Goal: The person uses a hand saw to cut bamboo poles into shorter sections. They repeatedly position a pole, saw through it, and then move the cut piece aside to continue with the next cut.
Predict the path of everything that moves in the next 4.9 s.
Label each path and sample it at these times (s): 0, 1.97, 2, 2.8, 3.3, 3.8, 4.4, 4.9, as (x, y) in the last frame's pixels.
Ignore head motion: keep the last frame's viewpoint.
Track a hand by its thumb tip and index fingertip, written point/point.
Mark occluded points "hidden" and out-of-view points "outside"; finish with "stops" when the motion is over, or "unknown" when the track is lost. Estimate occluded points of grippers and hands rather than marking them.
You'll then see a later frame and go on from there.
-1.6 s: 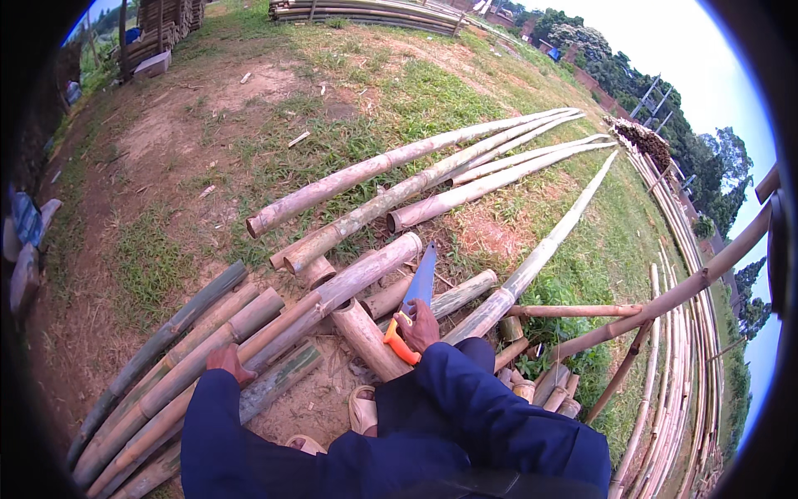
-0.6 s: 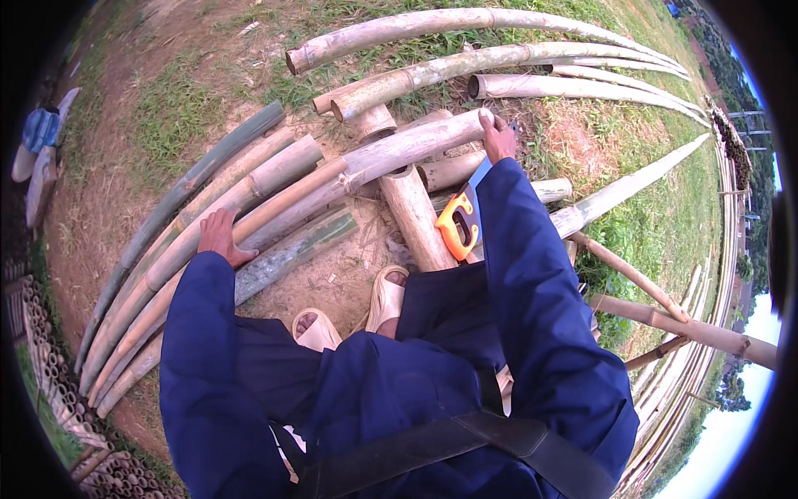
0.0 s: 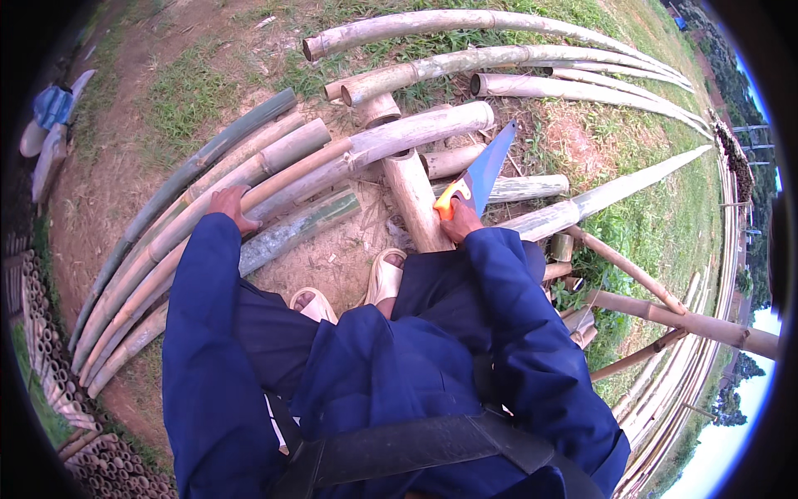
hand saw with orange handle: (476, 181) (396, 216) (389, 204) (372, 163) (373, 160) (361, 156) (371, 158) (363, 165)
thin bamboo measuring strip: (243, 203) (245, 209) (246, 208) (242, 202) (220, 187) (192, 203) (223, 247) (177, 385)
left hand: (256, 224)/(246, 186) (257, 228)/(246, 193) (258, 227)/(246, 192) (264, 206)/(243, 185) (237, 187)/(222, 179) (221, 197)/(196, 195) (237, 248)/(222, 243) (327, 186)/(311, 158)
right hand: (444, 219)/(451, 206) (415, 284)/(413, 266) (407, 265)/(408, 256) (389, 218)/(392, 219) (391, 216)/(393, 217) (399, 211)/(406, 218) (392, 215)/(395, 212) (379, 224)/(387, 218)

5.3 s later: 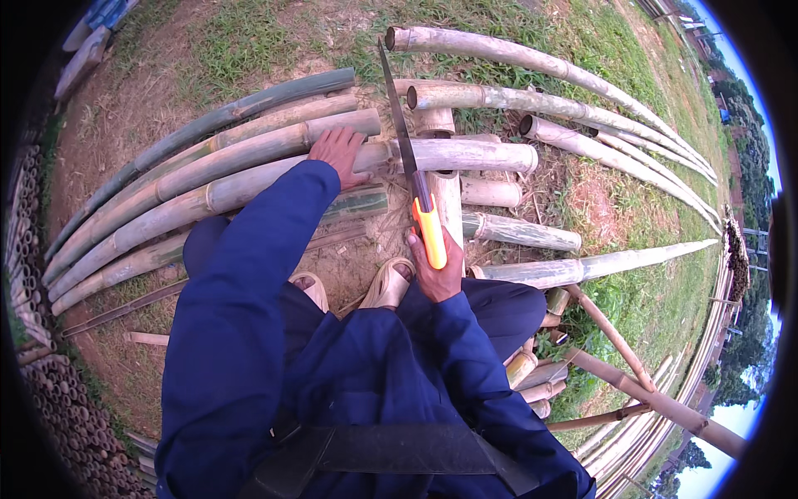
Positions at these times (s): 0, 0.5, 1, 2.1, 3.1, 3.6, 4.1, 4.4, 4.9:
hand saw with orange handle: (414, 175) (414, 176) (412, 173) (424, 239) (429, 247) (431, 252) (432, 247) (417, 186) (418, 188)
left hand: (358, 165)/(358, 133) (365, 136)/(372, 125) (355, 183)/(349, 145) (350, 173)/(342, 142) stops
right hand: (409, 235)/(415, 235) (412, 240)/(418, 235) (410, 240)/(416, 238) (424, 302)/(430, 284) (429, 313)/(436, 287) (433, 314)/(438, 290) (437, 316)/(441, 295) (416, 256)/(420, 247) (417, 256)/(420, 246)

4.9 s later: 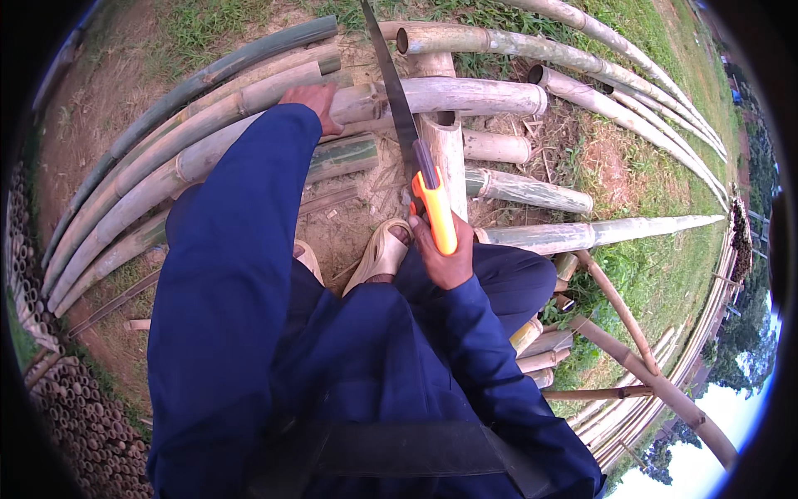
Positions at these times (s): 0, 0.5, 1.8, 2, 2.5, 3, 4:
hand saw with orange handle: (413, 147) (398, 116) (414, 158) (418, 179) (413, 161) (413, 152) (405, 129)
thick pale bamboo pole: (232, 138) (232, 138) (249, 134) (233, 137) (233, 138) (230, 138) (226, 137)
right hand: (412, 225)/(415, 213) (398, 207)/(407, 199) (412, 242)/(416, 235) (418, 259)/(423, 248) (413, 238)/(419, 232) (413, 233)/(417, 222) (406, 205)/(411, 202)

